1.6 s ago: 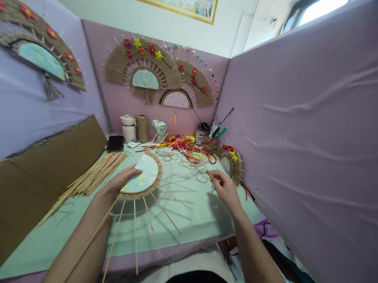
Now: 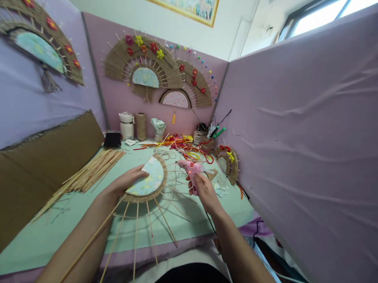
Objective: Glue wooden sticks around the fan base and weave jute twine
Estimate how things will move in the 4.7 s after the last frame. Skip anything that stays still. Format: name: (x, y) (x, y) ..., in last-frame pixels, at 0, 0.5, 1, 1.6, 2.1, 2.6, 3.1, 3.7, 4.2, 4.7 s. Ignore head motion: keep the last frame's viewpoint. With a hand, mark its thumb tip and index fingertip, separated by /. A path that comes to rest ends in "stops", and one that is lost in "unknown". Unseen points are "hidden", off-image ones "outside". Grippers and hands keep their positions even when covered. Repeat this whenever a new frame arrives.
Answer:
pink hot glue gun: (193, 171) (191, 172) (191, 172) (190, 173) (190, 173) (204, 177) (213, 180) (216, 183) stops
loose jute twine strand: (175, 171) (175, 171) (175, 171) (175, 171) (175, 171) (175, 171) (175, 171) (182, 164) stops
left hand: (151, 174)/(154, 168) (152, 176)/(156, 168) (152, 177)/(157, 169) (152, 176)/(156, 169) (152, 177)/(157, 169) (151, 174)/(155, 168) (150, 173)/(154, 168) (152, 176)/(158, 170) (154, 179)/(161, 172) (153, 178)/(161, 169)

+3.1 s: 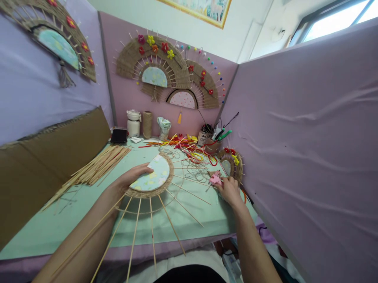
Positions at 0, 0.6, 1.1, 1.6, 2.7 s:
loose jute twine strand: (193, 169) (187, 164) stops
left hand: (154, 171)/(159, 166) (156, 174)/(163, 168) (158, 176)/(165, 171) (158, 175)/(165, 167) (155, 171)/(162, 170)
right hand: (217, 182)/(219, 177) (193, 162)/(190, 160) (187, 160)/(189, 164) (187, 164)/(189, 166) (190, 162)/(193, 155)

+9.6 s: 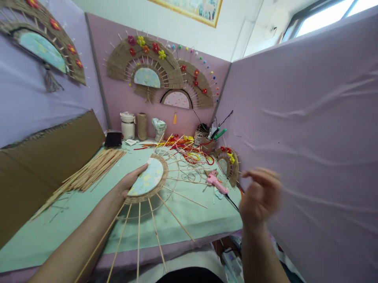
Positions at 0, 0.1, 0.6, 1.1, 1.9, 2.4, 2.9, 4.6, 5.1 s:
semicircular fan base with wooden sticks: (149, 178) (149, 178) (149, 179) (151, 179) (153, 181) (152, 182) (152, 181) (155, 184) (152, 186)
pink hot glue gun: (216, 183) (216, 183) (214, 181) (226, 163) (189, 161) (185, 162) (183, 164) (213, 177) (212, 180)
loose jute twine strand: (189, 170) (189, 170) (189, 170) (189, 170) (189, 170) (189, 170) (189, 170) (189, 170) (182, 164)
left hand: (150, 168)/(158, 171) (150, 168)/(157, 170) (150, 169)/(157, 171) (151, 169)/(157, 171) (152, 170)/(159, 168) (152, 168)/(160, 169) (152, 168)/(160, 169) (155, 171)/(161, 171) (156, 174)/(160, 173)
right hand: (235, 174)/(232, 166) (223, 174)/(223, 171) (213, 183)/(216, 183) (222, 167)/(219, 167) (196, 158)/(186, 162) (191, 162)/(181, 166) (190, 163)/(181, 172) (214, 178)/(216, 180) (187, 172)/(184, 164)

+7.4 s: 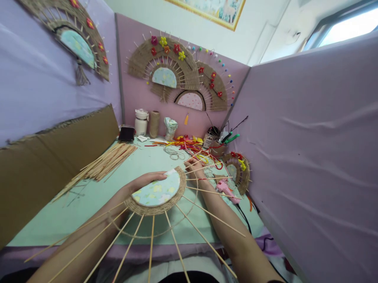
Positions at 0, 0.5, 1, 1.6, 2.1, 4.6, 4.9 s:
semicircular fan base with wooden sticks: (159, 190) (160, 180) (163, 179) (164, 183) (164, 185) (165, 193) (165, 193)
left hand: (169, 178)/(173, 176) (164, 169)/(169, 168) (164, 168)/(168, 164) (168, 172)/(170, 170) (169, 173)/(171, 172) unknown

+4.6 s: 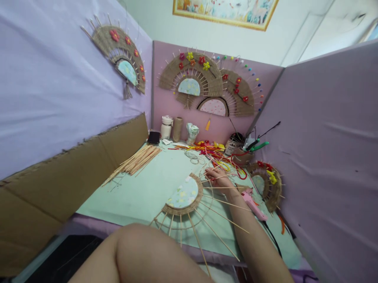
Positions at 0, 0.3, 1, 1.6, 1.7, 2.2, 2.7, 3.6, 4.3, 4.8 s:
pink hot glue gun: (252, 204) (252, 204) (252, 204) (252, 204) (252, 204) (252, 204) (252, 204) (252, 204) (252, 204) (249, 197)
loose jute twine strand: (204, 171) (204, 171) (203, 171) (201, 170) (201, 170) (201, 171) (202, 171) (202, 171) (209, 171) (216, 177)

